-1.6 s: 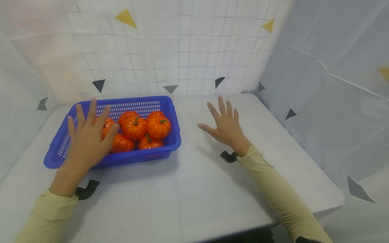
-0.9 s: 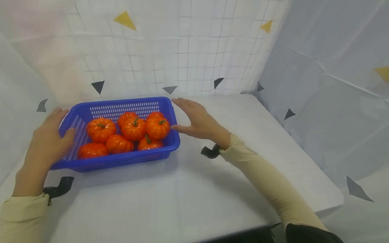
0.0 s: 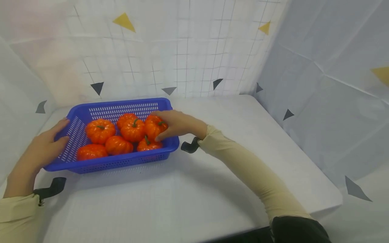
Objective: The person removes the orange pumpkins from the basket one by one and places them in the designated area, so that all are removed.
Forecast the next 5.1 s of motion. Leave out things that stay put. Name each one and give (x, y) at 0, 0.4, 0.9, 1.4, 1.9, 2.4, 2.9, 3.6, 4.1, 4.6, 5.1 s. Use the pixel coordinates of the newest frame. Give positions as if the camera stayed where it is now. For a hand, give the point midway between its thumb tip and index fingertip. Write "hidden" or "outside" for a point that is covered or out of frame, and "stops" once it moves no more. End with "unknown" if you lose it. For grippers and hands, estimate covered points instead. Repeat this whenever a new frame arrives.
small orange pumpkin: (156, 128) (156, 128) (156, 128) (157, 128) (155, 128) (155, 122) (161, 114) (174, 106) (182, 102) (187, 106) (190, 109)
right hand: (156, 128) (157, 128) (156, 129) (156, 128) (154, 128) (157, 122) (163, 115) (175, 106) (185, 102) (191, 106) (194, 108)

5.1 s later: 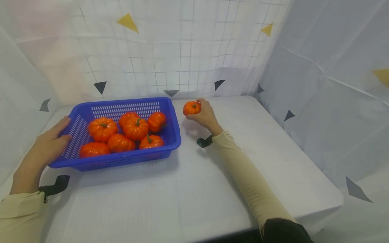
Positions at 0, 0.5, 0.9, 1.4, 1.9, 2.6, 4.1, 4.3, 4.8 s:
small orange pumpkin: (192, 109) (192, 112) (192, 115) (192, 117) stops
right hand: (196, 108) (195, 111) (196, 115) (196, 117) (196, 117) (196, 109) (137, 117) (137, 121) (137, 128)

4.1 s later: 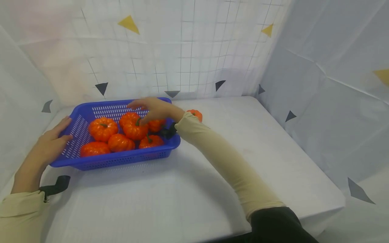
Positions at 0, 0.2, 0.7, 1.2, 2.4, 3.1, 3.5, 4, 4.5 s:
small orange pumpkin: (136, 129) (136, 129) (134, 128) (135, 127) (136, 124) (143, 118) (148, 120) (154, 121) (166, 116)
right hand: (137, 116) (137, 121) (137, 127) (137, 126) (136, 124) (142, 117) (147, 119) (153, 119) (167, 114)

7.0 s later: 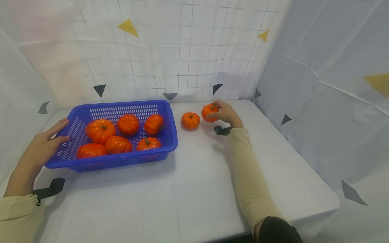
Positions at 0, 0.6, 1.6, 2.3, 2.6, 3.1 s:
right hand: (213, 111) (213, 114) (210, 117) (211, 109) (208, 102) (176, 92)

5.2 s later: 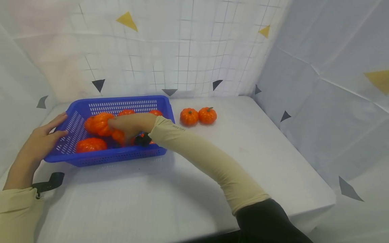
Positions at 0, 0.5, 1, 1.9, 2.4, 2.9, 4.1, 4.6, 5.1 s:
small orange pumpkin: (122, 137) (124, 137) (124, 137) (124, 128) (129, 120) (136, 115) (176, 99) (194, 94) (205, 93)
right hand: (122, 139) (125, 135) (126, 137) (125, 129) (130, 119) (139, 114) (181, 99) (198, 95) (209, 93)

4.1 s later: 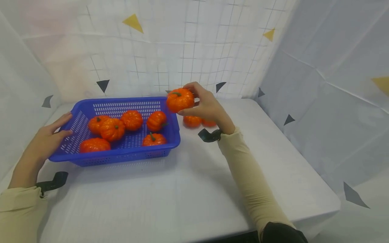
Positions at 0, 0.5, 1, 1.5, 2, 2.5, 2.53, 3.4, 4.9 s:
small orange pumpkin: (181, 101) (198, 96) (209, 95) (218, 95) (223, 100) (227, 103) (227, 103) (228, 115) (228, 117)
right hand: (185, 101) (202, 97) (213, 95) (222, 96) (228, 100) (232, 102) (232, 103) (233, 114) (230, 105)

